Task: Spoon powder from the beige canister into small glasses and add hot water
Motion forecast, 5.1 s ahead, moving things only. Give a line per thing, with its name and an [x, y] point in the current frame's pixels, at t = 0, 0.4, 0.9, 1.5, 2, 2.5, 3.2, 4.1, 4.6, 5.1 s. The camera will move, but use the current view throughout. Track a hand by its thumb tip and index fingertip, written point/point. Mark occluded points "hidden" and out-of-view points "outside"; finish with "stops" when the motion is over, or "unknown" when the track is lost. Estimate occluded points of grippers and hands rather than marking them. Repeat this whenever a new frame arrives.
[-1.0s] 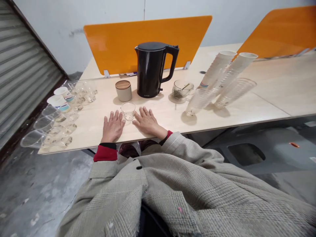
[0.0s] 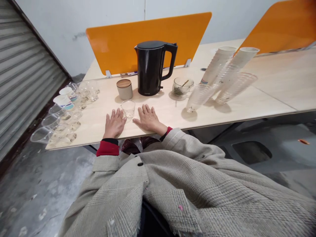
left hand: [125, 117]/[122, 110] [125, 117]/[122, 111] [125, 118]/[122, 111] [125, 117]/[123, 111] [125, 118]/[122, 110] [125, 118]/[122, 111] [123, 117]/[120, 106] [121, 116]/[120, 102] [123, 120]/[122, 109] [125, 119]/[123, 111]

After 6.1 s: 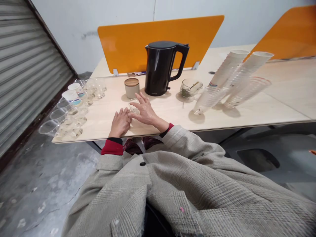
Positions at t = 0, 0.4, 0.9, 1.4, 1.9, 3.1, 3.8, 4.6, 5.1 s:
right hand: [127, 115]/[129, 105] [129, 110]/[134, 105] [128, 109]/[134, 108] [132, 108]/[131, 106] [130, 109]/[134, 108] [138, 121]/[144, 109] [138, 119]/[147, 108] stops

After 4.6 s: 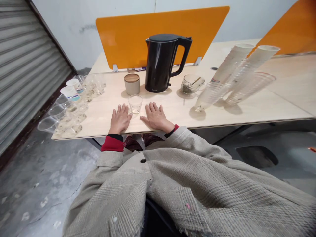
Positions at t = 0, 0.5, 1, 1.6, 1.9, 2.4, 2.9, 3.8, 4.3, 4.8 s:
clear plastic cup: [135, 104] [135, 104] [134, 106] [106, 96] [100, 96] [98, 97] [98, 93] stops
clear plastic cup: hidden hidden hidden hidden hidden hidden hidden [214, 87] [209, 84] [213, 80]
right hand: [140, 117]/[147, 106] [140, 116]/[146, 104] [132, 109]/[137, 98] [101, 99]/[106, 88] [99, 100]/[103, 90] [98, 100]/[100, 92] [108, 103]/[108, 90] [214, 92]/[209, 95] [209, 90]/[206, 93] [213, 82]/[209, 86]

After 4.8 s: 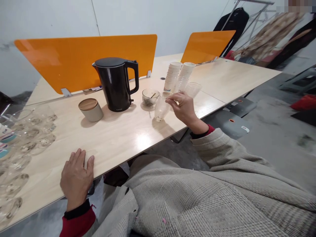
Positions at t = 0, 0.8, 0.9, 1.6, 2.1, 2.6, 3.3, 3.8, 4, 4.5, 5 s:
clear plastic cup: [165, 101] [98, 131] [96, 132] [93, 133] stops
beige canister: [92, 112] [92, 112] [92, 112] [92, 112] [92, 112] [96, 112] [103, 154] [100, 156] [100, 156] [104, 151] [104, 151]
round wooden lid: [88, 104] [88, 104] [88, 104] [88, 104] [88, 104] [93, 103] [101, 148] [98, 150] [98, 150] [127, 126] [133, 131]
left hand: [91, 156]/[86, 150] [92, 158]/[88, 152] [92, 158]/[88, 151] [92, 158]/[88, 152] [92, 158]/[88, 152] [93, 158]/[89, 152] [103, 164]/[90, 149] [111, 158]/[94, 143] [111, 159]/[94, 144] [112, 158]/[92, 144] [111, 158]/[91, 144]
right hand: [166, 100]/[165, 103] [100, 130]/[101, 134] [98, 131]/[99, 136] [95, 137]/[93, 137] [85, 110]/[86, 97] [89, 110]/[91, 97] [97, 164]/[94, 137] [91, 165]/[92, 138] [91, 163]/[93, 138] [122, 131]/[126, 117] [151, 95]/[156, 85]

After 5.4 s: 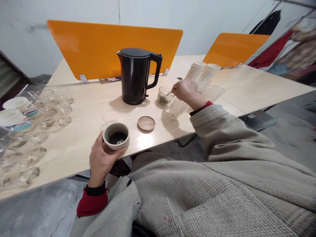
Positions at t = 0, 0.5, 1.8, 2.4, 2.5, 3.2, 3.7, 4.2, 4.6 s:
long gold spoon: [169, 93] [162, 89] [125, 125] [125, 126] [125, 125] [121, 110] [119, 112] [118, 114] [137, 95]
right hand: [176, 91]/[175, 91] [180, 85]/[176, 92] [135, 117]/[139, 124] [136, 118]/[140, 124] [137, 117]/[140, 123] [141, 103]/[141, 111] [134, 108]/[133, 113] [131, 112]/[131, 117] [154, 93]/[153, 100]

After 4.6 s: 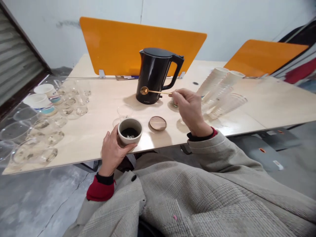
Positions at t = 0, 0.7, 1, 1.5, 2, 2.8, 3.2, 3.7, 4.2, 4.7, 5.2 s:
beige canister: [130, 132] [129, 132] [129, 132] [130, 133] [133, 137] [128, 140] [143, 129] [131, 97] [121, 99] stops
round wooden lid: [157, 123] [157, 123] [157, 123] [157, 123] [161, 119] [130, 135] [147, 122] [132, 90] [121, 92] stops
long gold spoon: [157, 92] [179, 96] [186, 98] stops
left hand: [135, 142]/[121, 124] [134, 140]/[120, 123] [135, 141]/[121, 124] [135, 144]/[119, 125] [138, 150]/[124, 128] [137, 147]/[125, 128] [125, 143]/[116, 127] [118, 137]/[115, 131] stops

